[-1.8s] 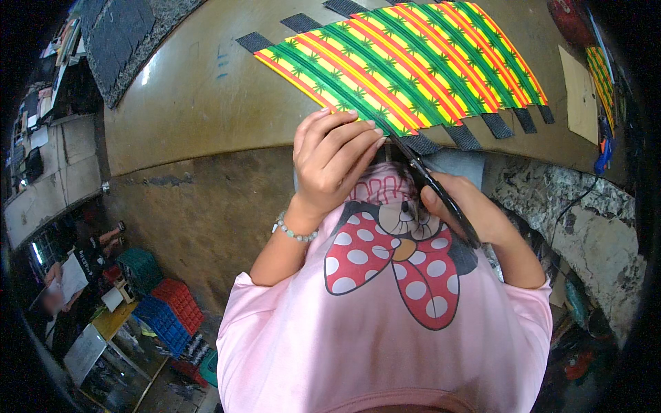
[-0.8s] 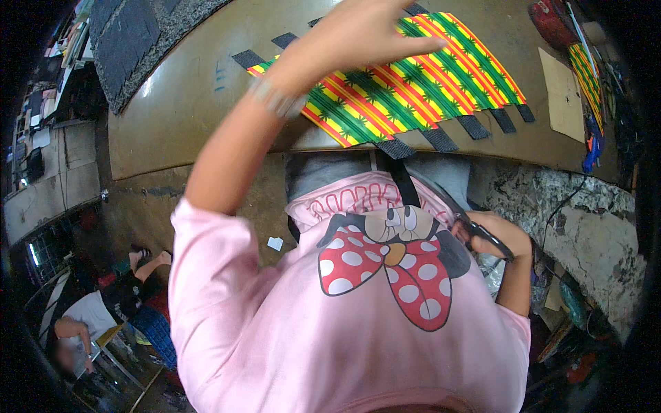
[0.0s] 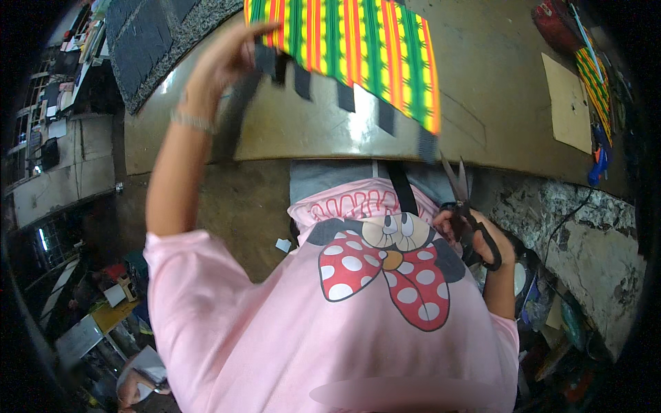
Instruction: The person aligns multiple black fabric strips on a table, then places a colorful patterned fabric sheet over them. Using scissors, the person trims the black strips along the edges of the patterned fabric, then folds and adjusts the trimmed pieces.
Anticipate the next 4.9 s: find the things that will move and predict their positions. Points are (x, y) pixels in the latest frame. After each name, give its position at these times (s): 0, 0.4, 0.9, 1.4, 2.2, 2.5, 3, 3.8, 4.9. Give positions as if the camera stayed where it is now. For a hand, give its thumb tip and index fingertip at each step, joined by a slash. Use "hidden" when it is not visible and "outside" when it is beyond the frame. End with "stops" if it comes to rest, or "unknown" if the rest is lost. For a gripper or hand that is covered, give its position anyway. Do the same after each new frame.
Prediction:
colorful striped fabric sheet with black strips: (346, 43) (361, 80) (370, 94) (368, 95) (367, 93) (367, 95) (367, 100) stops
large black scissors: (468, 214) (439, 219) (406, 220) (395, 199) (396, 199) (393, 200) (454, 225) (403, 202) (428, 213)
left hand: (274, 25)/(276, 27) (329, 133)/(330, 123) (336, 155)/(339, 157) (344, 157)/(349, 156) (342, 154)/(346, 153) (339, 156)/(343, 153) (343, 160)/(351, 162) (353, 164)/(353, 159) (349, 165)/(349, 156)
right hand: (457, 241)/(439, 221) (427, 249)/(426, 226) (396, 241)/(410, 234) (378, 218)/(394, 216) (375, 211)/(393, 219) (376, 216)/(393, 221) (441, 248)/(443, 235) (387, 220)/(397, 212) (412, 234)/(418, 225)

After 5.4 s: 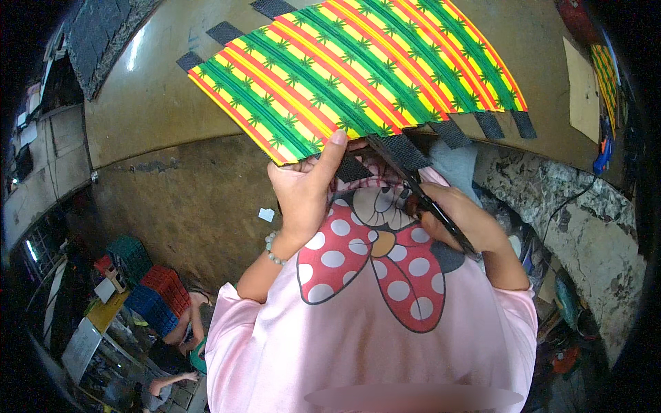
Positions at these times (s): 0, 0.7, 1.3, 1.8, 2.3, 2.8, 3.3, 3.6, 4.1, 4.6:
colorful striped fabric sheet with black strips: (362, 70) (358, 70) (355, 68) (355, 68) (354, 73) (349, 73) (346, 76) (339, 71) (332, 67) (349, 70)
large black scissors: (423, 196) (412, 185) (413, 182) (415, 181) (420, 194) (440, 196) (422, 189) (419, 185) (414, 182) (420, 184)
left hand: (337, 136)/(330, 122) (338, 129)/(336, 117) (335, 128)/(326, 114) (336, 130)/(318, 109) (344, 136)/(336, 126) (358, 152)/(358, 132) (366, 136)/(361, 126) (365, 135)/(358, 122) (354, 129)/(349, 122) (366, 135)/(360, 125)
right hand: (407, 225)/(421, 211) (390, 210)/(404, 198) (394, 209)/(411, 195) (389, 196)/(409, 203) (409, 226)/(418, 205) (431, 226)/(435, 201) (399, 212)/(410, 196) (391, 208)/(405, 185) (382, 191)/(406, 200) (395, 198)/(402, 193)

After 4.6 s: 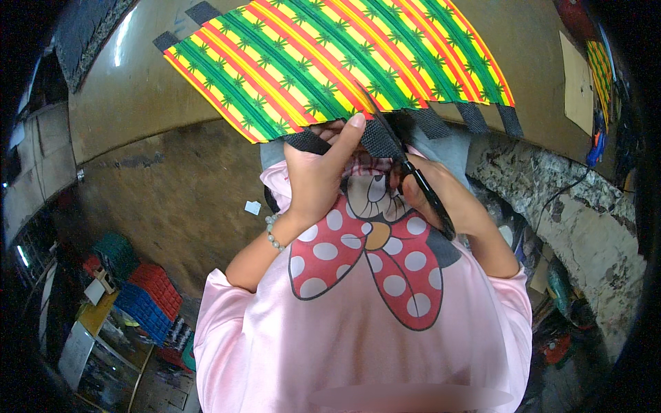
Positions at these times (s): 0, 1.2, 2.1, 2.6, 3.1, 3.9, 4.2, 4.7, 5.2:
colorful striped fabric sheet with black strips: (339, 56) (337, 57) (338, 56) (337, 55) (331, 58) (326, 62) (326, 63) (331, 58) (339, 59)
large black scissors: (413, 171) (414, 176) (414, 173) (411, 172) (469, 197) (425, 179) (425, 178) (420, 177) (420, 188)
left hand: (357, 121)/(351, 111) (323, 123)/(331, 102) (321, 120)/(331, 102) (320, 123)/(330, 104) (377, 177)/(382, 135) (383, 128)/(383, 129) (380, 130)/(383, 127) (376, 129)/(376, 129) (369, 124)/(367, 127)
right hand: (388, 186)/(394, 181) (397, 199)/(408, 192) (389, 188)/(411, 194) (386, 184)/(409, 193) (452, 221)/(451, 200) (404, 196)/(395, 166) (400, 188)/(395, 170) (397, 174)/(388, 168) (403, 201)/(406, 197)

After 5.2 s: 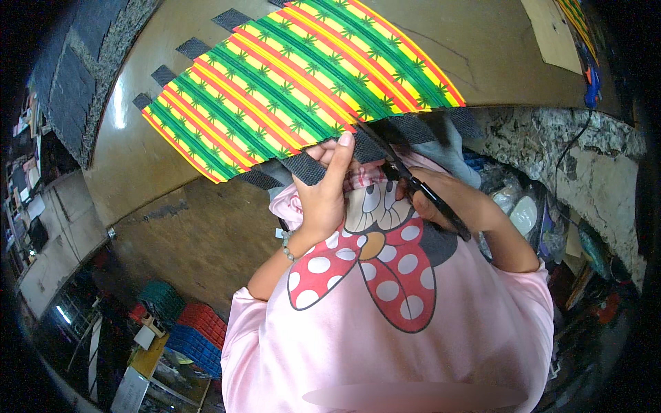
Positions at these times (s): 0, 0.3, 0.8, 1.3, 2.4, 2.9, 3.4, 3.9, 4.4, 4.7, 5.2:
large black scissors: (415, 184) (400, 176) (400, 177) (416, 183) (427, 177) (420, 178) (417, 179) (412, 176) (467, 200) (457, 198) (434, 182)
left hand: (342, 136)/(344, 138) (338, 140)/(339, 148) (337, 139)/(342, 149) (335, 140)/(344, 141) (334, 147)/(342, 123) (331, 147)/(339, 125) (330, 149)/(333, 126) (327, 148)/(335, 126) (389, 174)/(381, 133) (386, 135)/(395, 151) (391, 136)/(401, 151)
right hand: (399, 202)/(405, 196) (380, 186)/(387, 180) (370, 189)/(380, 179) (406, 201)/(407, 187) (407, 184)/(405, 186) (402, 181)/(415, 190) (402, 188)/(400, 187) (394, 183)/(412, 193) (449, 202)/(446, 194) (437, 202)/(430, 180) (414, 188)/(410, 159)

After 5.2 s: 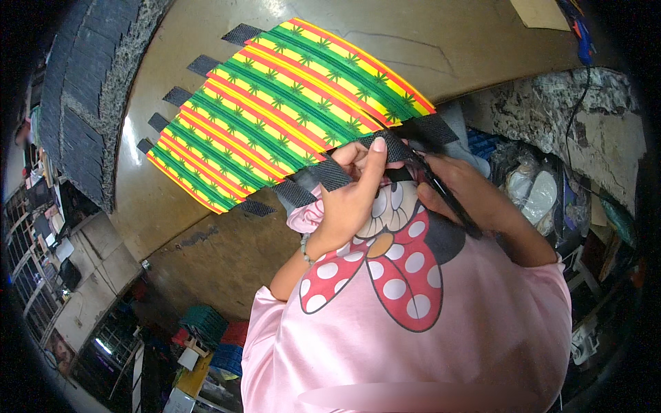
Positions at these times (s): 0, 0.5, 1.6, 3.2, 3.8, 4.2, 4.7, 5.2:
colorful striped fabric sheet with black strips: (281, 112) (279, 112) (286, 115) (285, 117) (267, 126) (253, 135) stops
large black scissors: (432, 180) (431, 176) (449, 184) (448, 180) (469, 15) outside stops
left hand: (376, 142)/(390, 154) (375, 139)/(385, 158) (365, 150)/(382, 135) (363, 147)/(383, 137) (320, 235)/(372, 171) (298, 69)/(235, 18) (297, 56)/(282, 33) (301, 52)/(283, 46)
right hand: (410, 190)/(405, 159) (407, 182)/(398, 165) (438, 194)/(431, 196) (438, 196)/(435, 192) (475, 23)/outside (290, 36)/(288, 24) (307, 44)/(311, 36) (306, 40)/(315, 37)

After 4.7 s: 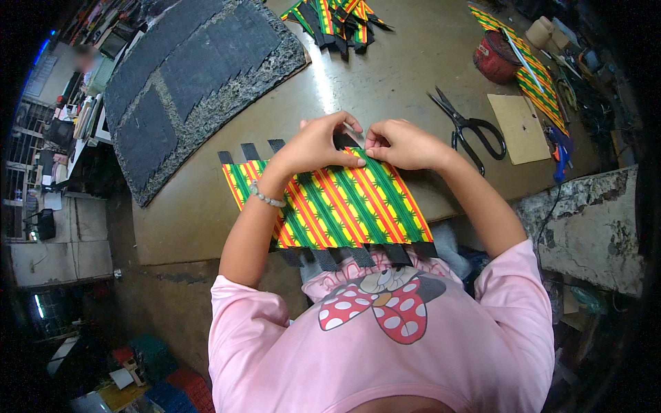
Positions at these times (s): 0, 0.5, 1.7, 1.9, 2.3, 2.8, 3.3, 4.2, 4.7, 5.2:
colorful striped fabric sheet with black strips: (328, 201) (328, 200) (335, 200) (333, 199) (333, 198) (332, 198) (331, 192) (332, 193) (332, 194) (336, 187)
left hand: (362, 159)/(355, 139) (365, 158)/(354, 149) (358, 159)/(351, 150) (357, 161)/(350, 152) (357, 155)/(356, 149) (370, 167)/(358, 153) (364, 159)/(357, 159) (363, 174)/(357, 162) (361, 176)/(354, 165) (369, 176)/(360, 149)
right hand: (369, 154)/(372, 148) (369, 150)/(373, 150) (369, 154)/(370, 150) (369, 154)/(369, 149) (368, 151)/(367, 150) (369, 155)/(374, 155) (367, 151)/(370, 152) (377, 164)/(378, 161) (376, 164)/(380, 163) (385, 166)/(390, 167)

